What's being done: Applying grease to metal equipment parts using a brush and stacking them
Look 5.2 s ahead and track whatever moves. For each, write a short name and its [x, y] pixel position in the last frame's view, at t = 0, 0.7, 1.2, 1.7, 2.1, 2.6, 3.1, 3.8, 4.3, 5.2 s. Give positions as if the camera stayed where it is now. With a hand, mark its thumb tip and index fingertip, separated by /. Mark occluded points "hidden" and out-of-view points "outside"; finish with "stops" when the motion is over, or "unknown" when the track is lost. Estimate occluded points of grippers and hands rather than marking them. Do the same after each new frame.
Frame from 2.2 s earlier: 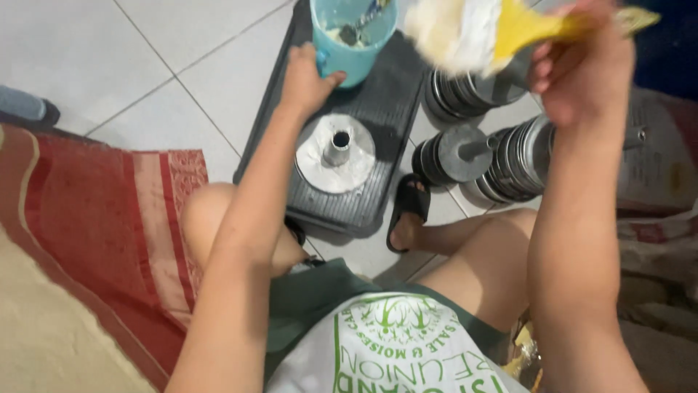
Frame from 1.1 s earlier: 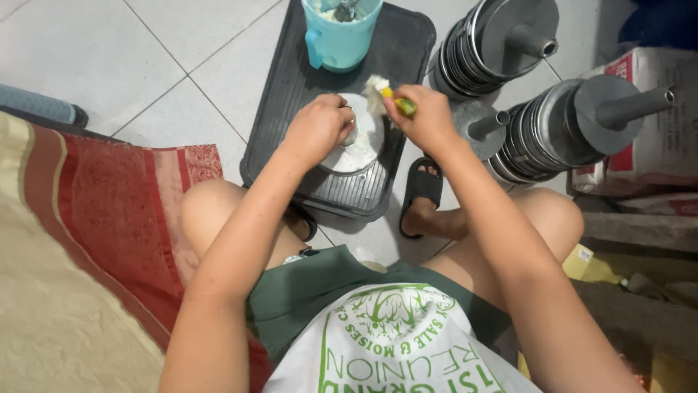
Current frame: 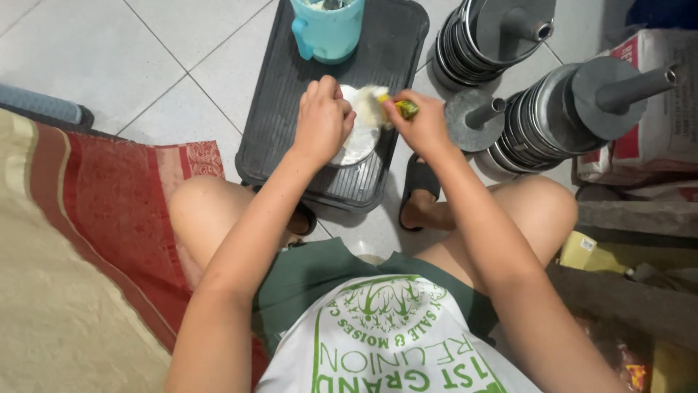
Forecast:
yellow-handled paintbrush: [386, 103] [368, 133] [403, 106] [395, 103] [422, 104] [377, 108] [417, 98] [379, 120] [410, 111] [379, 108]
round metal tube-pan base: [341, 124] [331, 141] [340, 132] [338, 135] [339, 133] [333, 125] [340, 124] [339, 133] stops
left hand: [352, 118]/[345, 119] [337, 131]/[326, 133] [338, 129]/[330, 130] [345, 130]/[335, 135] [336, 124]/[325, 130] [343, 120]/[334, 123] [337, 124]/[330, 122] [346, 131]/[338, 133] [338, 128]/[330, 124] [344, 124]/[342, 132]
right hand: [383, 106]/[391, 104] [368, 125]/[374, 124] [400, 109]/[405, 108] [387, 114]/[392, 112] [420, 101]/[424, 104] [375, 120]/[380, 117] [411, 97]/[416, 97] [374, 128]/[379, 126] [408, 107]/[411, 108] [378, 109]/[383, 107]

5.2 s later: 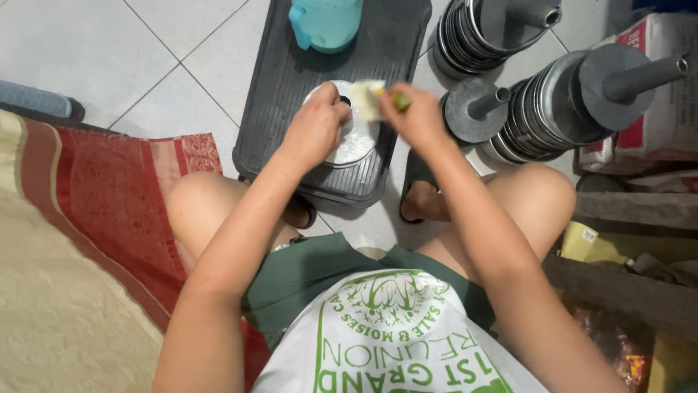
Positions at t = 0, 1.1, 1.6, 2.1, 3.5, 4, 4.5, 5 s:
yellow-handled paintbrush: [381, 98] [367, 103] [393, 118] [414, 87] [402, 100] [428, 93] [384, 123] [402, 103]
round metal tube-pan base: [341, 122] [327, 114] [340, 119] [342, 117] [336, 126] [335, 126] [344, 124] [345, 116]
left hand: [344, 115]/[342, 124] [329, 111]/[321, 114] [356, 105]/[339, 106] [340, 103]/[338, 101] [332, 116]/[330, 128] [339, 107]/[333, 111] [343, 110]/[335, 113] [350, 108]/[341, 113]
right hand: [379, 99]/[384, 97] [368, 103]/[375, 100] [405, 107]/[410, 112] [446, 90]/[438, 94] [427, 103]/[421, 105] [456, 97]/[447, 99] [411, 118]/[408, 117] [434, 106]/[429, 108]

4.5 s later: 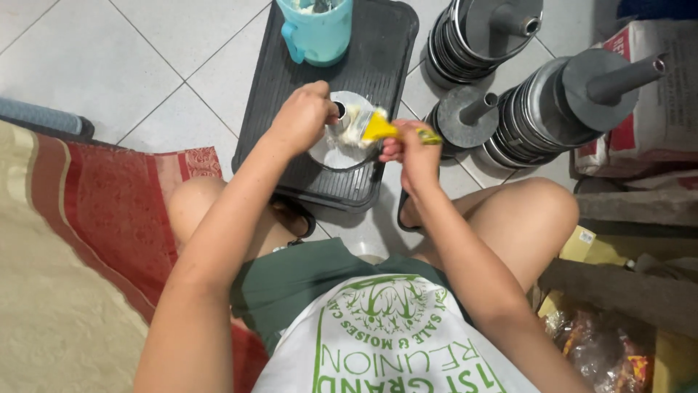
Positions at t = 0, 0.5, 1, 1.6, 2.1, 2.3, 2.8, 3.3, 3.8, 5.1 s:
yellow-handled paintbrush: [378, 128] [395, 109] [396, 137] [407, 118] [414, 128] [407, 134] [398, 122] [424, 110] [411, 122] [418, 114]
round metal tube-pan base: [340, 130] [341, 122] [353, 134] [353, 133] [347, 139] [346, 139] [350, 133] [344, 121] [334, 130] [322, 139]
left hand: [339, 116]/[331, 120] [345, 114]/[337, 120] [355, 128]/[347, 131] [348, 123]/[341, 133] [348, 132]/[338, 130] [347, 128]/[340, 134] [337, 124]/[335, 137] [337, 120]/[342, 123] [337, 113]/[328, 114] [306, 120]/[309, 132]
right hand: [405, 122]/[402, 121] [426, 110]/[421, 112] [410, 135]/[408, 133] [441, 114]/[433, 117] [438, 124]/[436, 123] [426, 128]/[426, 128] [429, 124]/[423, 125] [456, 118]/[449, 120] [435, 126]/[434, 123] [450, 118]/[446, 117]

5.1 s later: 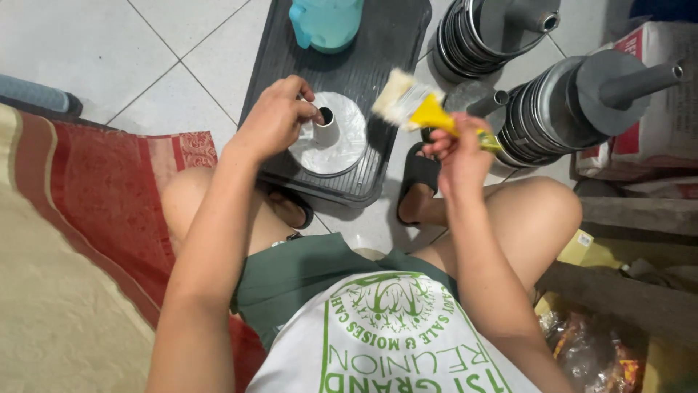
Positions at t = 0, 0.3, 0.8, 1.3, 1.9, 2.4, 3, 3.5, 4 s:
yellow-handled paintbrush: [430, 114] [367, 147] outside outside stops
round metal tube-pan base: [326, 133] [326, 133] [321, 131] [324, 130] [336, 116] [348, 122] [255, 120] [294, 128] [287, 147]
left hand: [310, 112]/[313, 125] [325, 122]/[320, 124] [332, 129]/[318, 125] [309, 104]/[306, 106] [336, 91]/[323, 96] [338, 97]/[320, 101] [245, 63]/[237, 62] [274, 98]/[280, 103] [270, 125]/[269, 133]
right hand: [460, 118]/[456, 117] [382, 143]/[381, 141] outside outside [383, 134]/[383, 133] [379, 127]/[376, 139] [368, 138]/[389, 164] [370, 105]/[363, 91] [289, 125]/[288, 118]

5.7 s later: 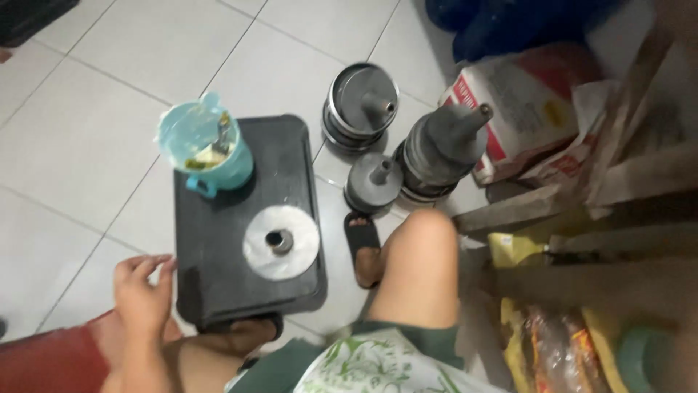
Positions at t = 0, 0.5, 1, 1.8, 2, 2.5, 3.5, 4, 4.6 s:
yellow-handled paintbrush: [203, 162] [203, 162] [203, 162] [190, 155] [196, 146] [205, 143] [315, 204] [286, 242] [288, 234]
round metal tube-pan base: [281, 242] [281, 242] [281, 242] [276, 241] [275, 241] [276, 240] [261, 256] [248, 258] [255, 251]
left hand: [169, 262]/[166, 256] [190, 259]/[186, 255] [203, 263]/[206, 250] [269, 251]/[270, 240] [271, 249]/[266, 244] [276, 246]/[271, 246] [242, 259]/[240, 256] [234, 261]/[236, 252] [252, 250]/[252, 261]

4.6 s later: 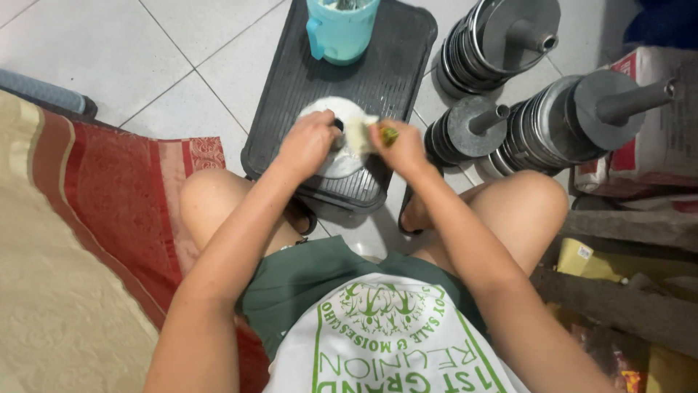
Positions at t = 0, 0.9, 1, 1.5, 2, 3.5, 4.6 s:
yellow-handled paintbrush: [374, 134] [417, 119] [414, 120] [381, 141] [382, 138] [387, 131] [416, 117]
round metal tube-pan base: [334, 138] [351, 140] [351, 144] [347, 147] [349, 147] [347, 143] [346, 138]
left hand: [336, 132]/[331, 142] [361, 136]/[352, 134] [357, 137]/[349, 138] [359, 144]/[349, 147] [354, 144]/[348, 147] [357, 136]/[345, 138] [351, 135]/[344, 132]
right hand: [368, 132]/[376, 134] [415, 112]/[422, 118] [414, 115]/[419, 120] [380, 134]/[385, 137] [377, 141]/[386, 141] [381, 132]/[390, 135] [426, 108]/[424, 117]

